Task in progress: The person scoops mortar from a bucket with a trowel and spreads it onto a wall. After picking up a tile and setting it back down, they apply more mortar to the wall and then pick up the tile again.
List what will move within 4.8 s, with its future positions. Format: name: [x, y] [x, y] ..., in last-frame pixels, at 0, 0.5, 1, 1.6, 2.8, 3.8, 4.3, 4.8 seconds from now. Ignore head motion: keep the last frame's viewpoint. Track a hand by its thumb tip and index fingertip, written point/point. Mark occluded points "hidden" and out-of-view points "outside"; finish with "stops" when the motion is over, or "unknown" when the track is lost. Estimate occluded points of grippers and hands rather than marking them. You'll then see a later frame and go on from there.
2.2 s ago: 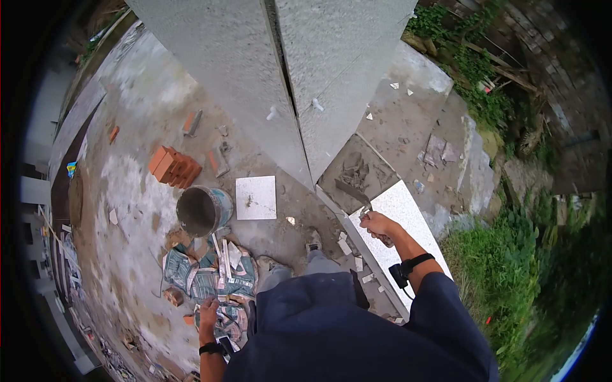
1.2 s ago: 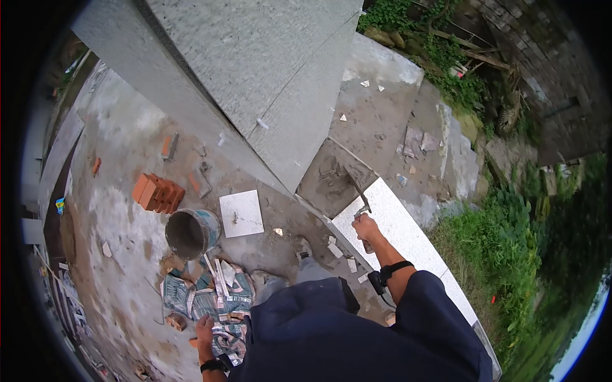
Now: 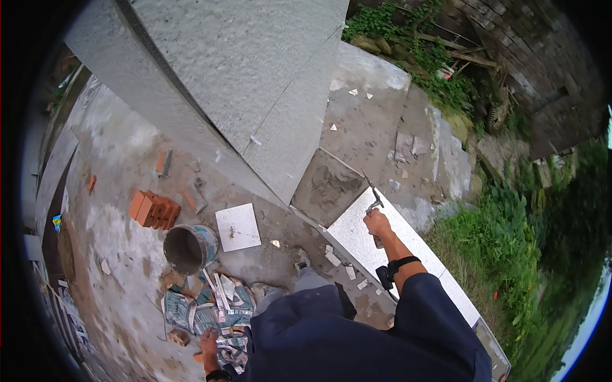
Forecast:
mortar trowel with red handle: [375, 194] [375, 192] [357, 184] [337, 178] [310, 222] [337, 176] [333, 178] [343, 213]
right hand: [366, 217]/[371, 217] [362, 215]/[363, 219] [344, 204]/[345, 209] [328, 199]/[334, 198] [319, 233]/[321, 236] [323, 200]/[331, 195] [322, 198]/[329, 192] [341, 247]/[346, 240]

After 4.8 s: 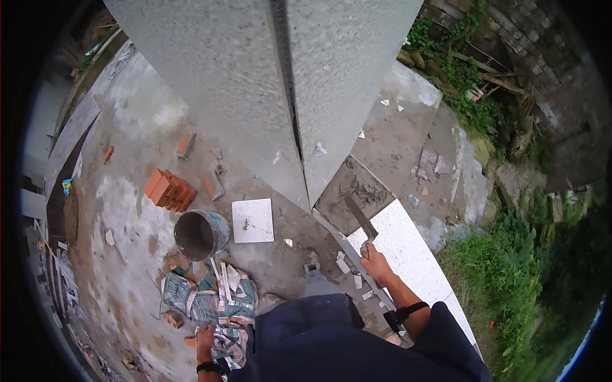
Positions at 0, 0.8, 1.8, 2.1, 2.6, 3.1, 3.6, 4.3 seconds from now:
mortar trowel with red handle: [364, 223] [258, 244] [212, 244] stops
left hand: [213, 326]/[212, 323] [242, 381]/[243, 378] outside outside outside outside [247, 379]/[248, 381] outside
right hand: [361, 258]/[366, 251] [258, 291]/[262, 279] [239, 284]/[238, 277] [263, 293]/[264, 283] [338, 355]/[340, 346] [295, 369]/[299, 356] [321, 370]/[324, 362] [310, 367]/[311, 359]

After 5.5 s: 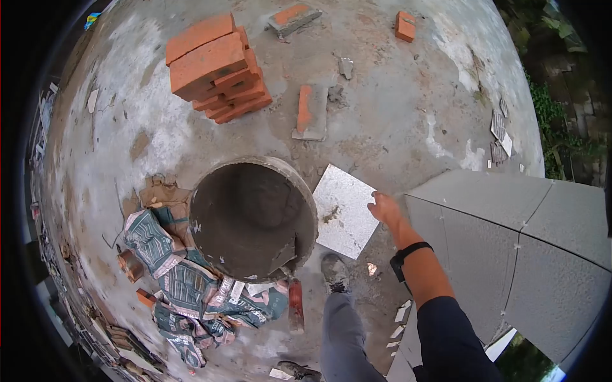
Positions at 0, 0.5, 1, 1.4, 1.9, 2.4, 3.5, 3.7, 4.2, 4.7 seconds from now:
square white speckled tile: [344, 211] [366, 251] [402, 318] hidden hidden outside outside outside outside outside

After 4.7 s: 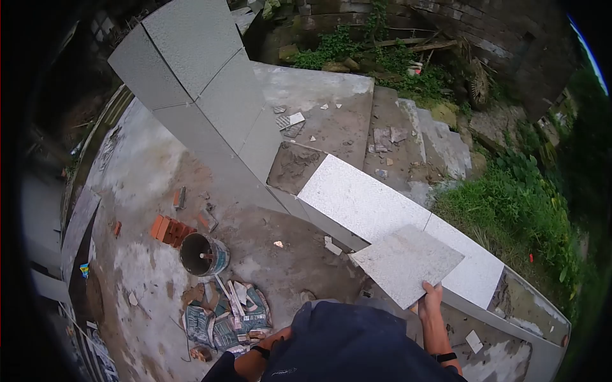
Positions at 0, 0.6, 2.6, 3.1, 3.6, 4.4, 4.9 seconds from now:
square white speckled tile: [408, 265] [392, 269] hidden [213, 283] [213, 283] [213, 283] hidden
left hand: [289, 319]/[289, 321] [301, 355]/[302, 354] unknown
right hand: [423, 285]/[431, 272] [414, 286]/[417, 266] unknown

